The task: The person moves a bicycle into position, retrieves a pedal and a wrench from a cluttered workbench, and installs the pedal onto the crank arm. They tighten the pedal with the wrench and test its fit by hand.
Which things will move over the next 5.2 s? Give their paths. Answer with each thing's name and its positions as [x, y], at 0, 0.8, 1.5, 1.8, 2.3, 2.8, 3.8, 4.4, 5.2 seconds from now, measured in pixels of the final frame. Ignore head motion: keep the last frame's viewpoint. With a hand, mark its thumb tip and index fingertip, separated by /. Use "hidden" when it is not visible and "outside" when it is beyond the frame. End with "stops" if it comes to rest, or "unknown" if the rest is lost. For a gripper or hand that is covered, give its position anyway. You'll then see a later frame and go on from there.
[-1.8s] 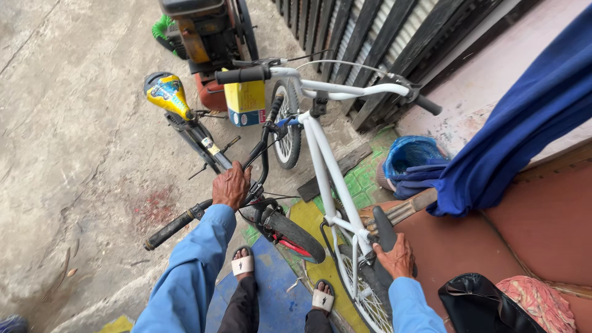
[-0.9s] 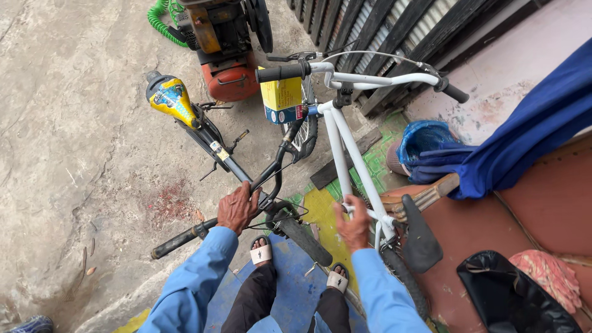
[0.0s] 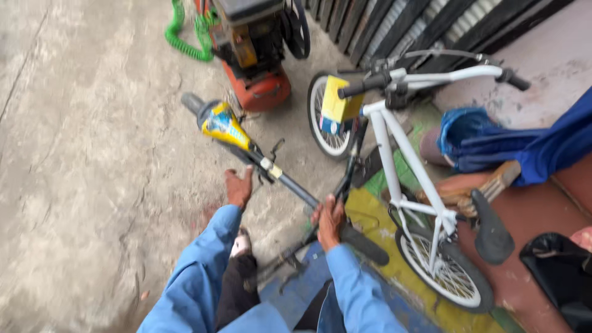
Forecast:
white BMX bicycle: [403, 166] [403, 166] [403, 166] [403, 166] [403, 166] [403, 166] [387, 147] [376, 143] [351, 150]
black bicycle with yellow saddle: [289, 183] [266, 189] [233, 178] [226, 149] [222, 120] [218, 112] [212, 93] stops
left hand: [250, 167]/[232, 170] [208, 137]/[214, 142] [169, 111]/[173, 118] [166, 71]/[169, 77] [165, 33]/[172, 36] [183, 58]/[184, 55] [352, 69]/[359, 33] [345, 49]/[332, 38] [303, 91]/[296, 85]
right hand: [330, 197]/[326, 203] [304, 218]/[294, 226] [273, 174]/[265, 184] [260, 145]/[252, 153] [241, 97]/[235, 106] [233, 82]/[226, 90] [365, 161]/[376, 165] [438, 193]/[456, 194] [422, 213]/[435, 202]

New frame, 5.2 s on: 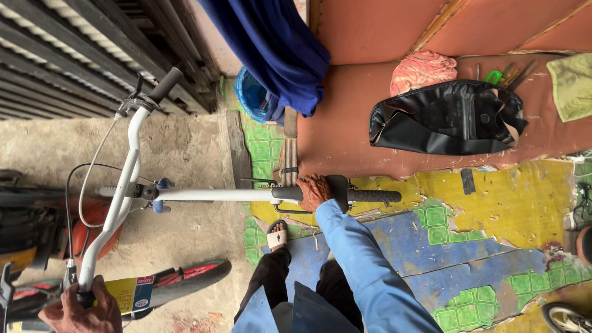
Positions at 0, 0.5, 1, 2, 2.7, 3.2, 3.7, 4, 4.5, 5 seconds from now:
white BMX bicycle: [227, 194] [233, 202] [256, 206] [315, 205] [390, 200] [415, 195] [432, 190] [436, 192] [448, 186] [454, 181]
left hand: [96, 285]/[84, 293] [123, 309]/[111, 318] [161, 305]/[147, 313] [264, 317]/[255, 325] [363, 292]/[353, 296] [397, 282]/[388, 284] [413, 286]/[406, 293] [424, 290]/[414, 295] [430, 264]/[425, 274] [453, 250]/[444, 257]
right hand: [301, 203]/[300, 184] [308, 220]/[304, 198] [330, 226]/[327, 205] [391, 222]/[385, 200] [465, 214]/[456, 194] [494, 205]/[477, 189] [503, 202]/[492, 182] [503, 201]/[490, 182] [505, 194]/[502, 176] [498, 188]/[498, 168]

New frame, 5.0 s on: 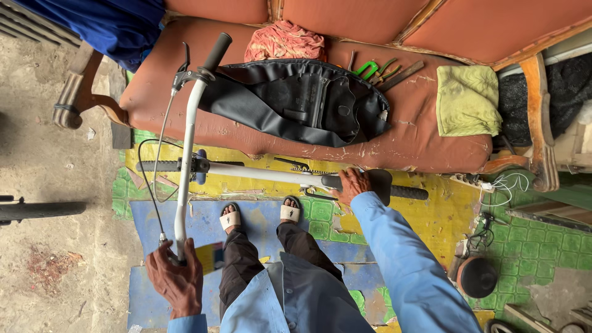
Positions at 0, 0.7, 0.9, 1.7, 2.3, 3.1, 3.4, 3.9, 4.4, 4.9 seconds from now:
white BMX bicycle: [268, 175] [248, 170] [248, 170] [248, 170] [248, 170] [248, 170] [248, 170] [248, 170] hidden hidden
left hand: [190, 239]/[173, 244] [260, 212]/[261, 199] [263, 199]/[256, 198] [319, 219]/[323, 213] [415, 254]/[439, 242] outside outside outside outside outside
right hand: [332, 193]/[342, 173] [283, 205]/[289, 203] [285, 197]/[287, 199] [339, 244]/[342, 240] [433, 267]/[453, 261] outside outside outside outside outside

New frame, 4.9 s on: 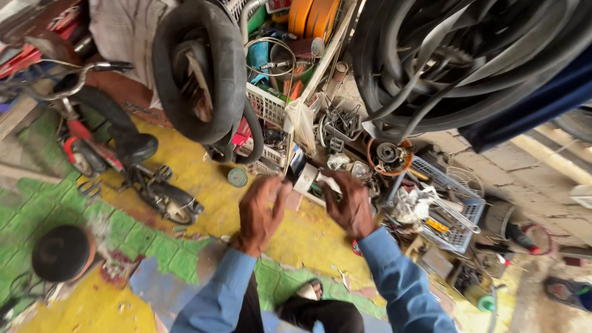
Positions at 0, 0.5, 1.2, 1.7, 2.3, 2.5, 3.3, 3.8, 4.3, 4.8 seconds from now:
pair of black pedals: hidden [290, 83] [290, 88] [294, 72] [283, 113] [300, 117] [296, 167] [295, 173] stops
left hand: [287, 186]/[280, 177] [296, 117]/[292, 102] [293, 103]/[295, 88] [299, 90]/[297, 81] [285, 128]/[278, 124] [298, 138]/[294, 131] [287, 178]/[287, 172] [286, 185]/[286, 180] [286, 187]/[286, 182] [283, 190]/[285, 184]
right hand: [321, 181]/[323, 172] [313, 123]/[316, 114] [309, 107]/[306, 97] [311, 111]/[311, 105] [310, 123]/[317, 110] [309, 129]/[317, 118] [293, 182]/[301, 175] [296, 193]/[302, 190] [311, 215]/[314, 212] [320, 244]/[321, 246]

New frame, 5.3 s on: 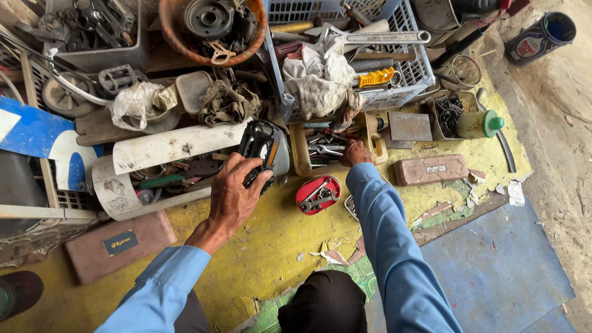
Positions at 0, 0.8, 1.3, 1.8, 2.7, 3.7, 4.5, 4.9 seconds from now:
pair of black pedals: [259, 150] [267, 154] [275, 154] [284, 167] [287, 158] [289, 139] [288, 134] [285, 130]
metal wrench: hidden [343, 143] [356, 147] [370, 149] [309, 156] [305, 151] [299, 157] [297, 157]
left hand: [270, 173]/[260, 162] [274, 178]/[265, 167] [282, 178]/[273, 167] [286, 177]/[282, 170] [281, 158]/[285, 149] [287, 145]/[287, 142] [287, 162]/[285, 153] [286, 157]/[282, 150]
right hand: [342, 152]/[344, 149] [353, 143]/[355, 144] [362, 149]/[364, 148] [381, 133]/[379, 137] [311, 154]/[309, 150] [309, 158]/[307, 140] [294, 165]/[300, 152] [294, 164]/[297, 149]

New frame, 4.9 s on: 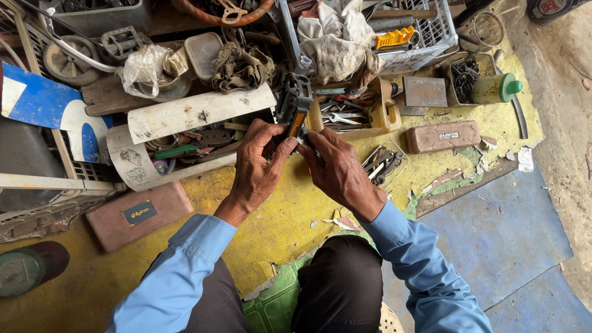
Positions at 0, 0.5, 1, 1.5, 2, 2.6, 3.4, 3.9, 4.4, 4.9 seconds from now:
pair of black pedals: [293, 113] [292, 113] [298, 120] [288, 124] [285, 135] [289, 157] [303, 142] [307, 128] [303, 127] [301, 133]
metal wrench: [305, 142] [329, 156] [328, 149] [322, 151] [320, 141] [312, 155] [322, 149] [327, 152] [322, 155] [346, 157]
left hand: [293, 141]/[289, 134] [300, 149]/[292, 139] [297, 156]/[275, 123] [285, 134]/[284, 149] [276, 121]/[281, 146] [275, 131]/[297, 143] [293, 133]/[291, 139] [292, 130]/[292, 132] [287, 133]/[289, 125] [283, 117]/[291, 130]
right hand: [302, 149]/[306, 134] [301, 145]/[308, 125] [307, 133]/[311, 137] [298, 142]/[298, 133] [311, 142]/[310, 129] [291, 157]/[300, 148] [297, 147]/[301, 131] [303, 149]/[308, 141] [293, 154]/[306, 141] [336, 144]/[329, 144]

